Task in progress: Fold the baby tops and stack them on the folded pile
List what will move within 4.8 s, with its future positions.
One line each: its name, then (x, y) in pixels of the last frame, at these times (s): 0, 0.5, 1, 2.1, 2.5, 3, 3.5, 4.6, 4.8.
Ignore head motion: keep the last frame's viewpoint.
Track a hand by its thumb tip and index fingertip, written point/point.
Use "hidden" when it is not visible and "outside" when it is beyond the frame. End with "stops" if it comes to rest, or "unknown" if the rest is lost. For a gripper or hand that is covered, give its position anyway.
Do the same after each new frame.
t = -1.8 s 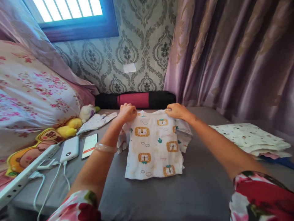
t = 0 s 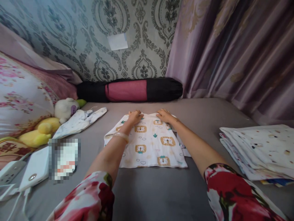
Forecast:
left hand: (143, 115)/(141, 114) (148, 115)/(148, 113) (166, 122)/(169, 119) (172, 125)/(169, 118) (172, 125)/(170, 118) (172, 125)/(170, 118) (174, 127)/(170, 119) (172, 127)/(169, 120) (180, 141)/(178, 136)
right hand: (157, 115)/(156, 113) (166, 110)/(165, 115) (175, 121)/(178, 123) (202, 120)/(205, 117) (202, 111)/(204, 113) (202, 115)/(204, 115) unknown

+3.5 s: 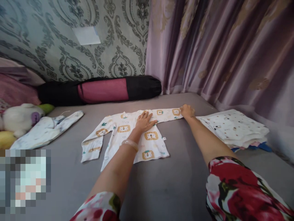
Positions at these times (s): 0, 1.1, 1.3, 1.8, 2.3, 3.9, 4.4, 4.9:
left hand: (156, 121)/(152, 114) (154, 122)/(151, 115) (161, 134)/(159, 129) (168, 156)/(165, 155) (171, 155)/(168, 156) (105, 159)/(105, 162) (106, 162)/(108, 154) (107, 162)/(110, 156)

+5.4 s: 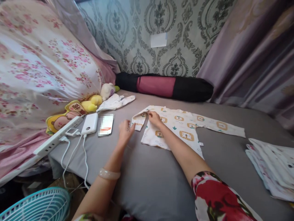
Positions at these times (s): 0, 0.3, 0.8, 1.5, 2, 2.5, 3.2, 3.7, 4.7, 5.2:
left hand: (135, 124)/(132, 124) (137, 123)/(133, 125) (127, 105)/(129, 102) (131, 109)/(130, 109) (159, 121)/(161, 117) (180, 127)/(178, 122) unknown
right hand: (151, 115)/(147, 114) (157, 110)/(156, 108) (152, 111)/(155, 107) (152, 112)/(154, 108) (165, 111)/(163, 108) (198, 122)/(199, 119) (202, 122)/(200, 121) (215, 122)/(212, 119) (230, 128)/(243, 128) (231, 126)/(241, 125)

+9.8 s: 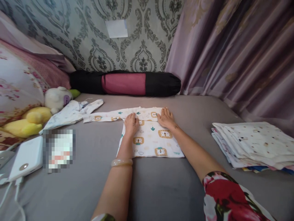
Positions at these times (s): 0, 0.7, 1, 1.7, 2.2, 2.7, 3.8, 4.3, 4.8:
left hand: (137, 119)/(136, 113) (142, 119)/(141, 115) (144, 121)/(143, 117) (143, 122)/(142, 117) (143, 123)/(140, 117) (140, 125)/(138, 118) (135, 124)/(135, 117) (135, 124)/(136, 117) (137, 125)/(137, 118)
right hand: (158, 114)/(163, 109) (157, 112)/(162, 108) (148, 114)/(149, 108) (151, 127)/(152, 118) (166, 136)/(164, 126) (156, 127)/(154, 125) (137, 114)/(136, 109) (137, 113)/(136, 108) (147, 114)/(148, 109)

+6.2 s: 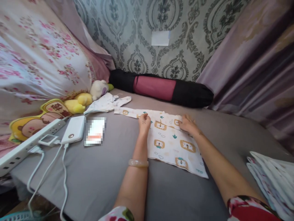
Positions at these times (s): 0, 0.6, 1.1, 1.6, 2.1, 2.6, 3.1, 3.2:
left hand: (148, 117)/(148, 115) (121, 117)/(120, 115) (119, 114)/(122, 112) (124, 109)/(124, 106) (142, 98)/(144, 97) (159, 105)/(161, 104) (177, 123)/(175, 117) (172, 122)/(172, 116)
right hand: (178, 120)/(180, 116) (129, 120)/(126, 119) (130, 118)/(124, 116) (152, 114)/(149, 117) (146, 114)/(149, 112) (165, 111)/(161, 113) (182, 113)/(172, 115) (182, 112)/(172, 114)

